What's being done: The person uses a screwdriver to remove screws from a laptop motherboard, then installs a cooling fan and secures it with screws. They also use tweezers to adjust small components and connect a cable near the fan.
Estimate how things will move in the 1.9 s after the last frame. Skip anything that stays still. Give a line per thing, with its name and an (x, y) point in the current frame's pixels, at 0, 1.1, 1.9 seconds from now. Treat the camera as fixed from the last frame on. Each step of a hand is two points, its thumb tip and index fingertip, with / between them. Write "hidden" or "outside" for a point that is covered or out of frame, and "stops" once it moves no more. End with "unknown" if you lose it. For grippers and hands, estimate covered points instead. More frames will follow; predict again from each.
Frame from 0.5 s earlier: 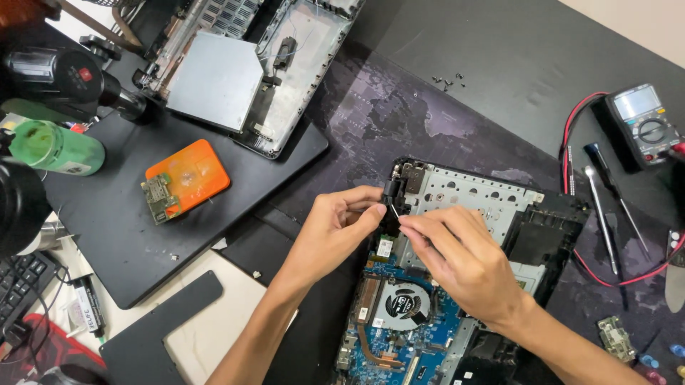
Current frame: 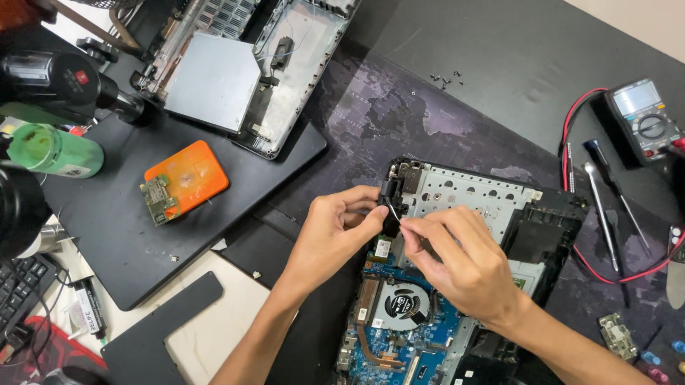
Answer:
right hand: (410, 233)/(411, 221) (400, 237)/(401, 223) (399, 243)/(403, 231)

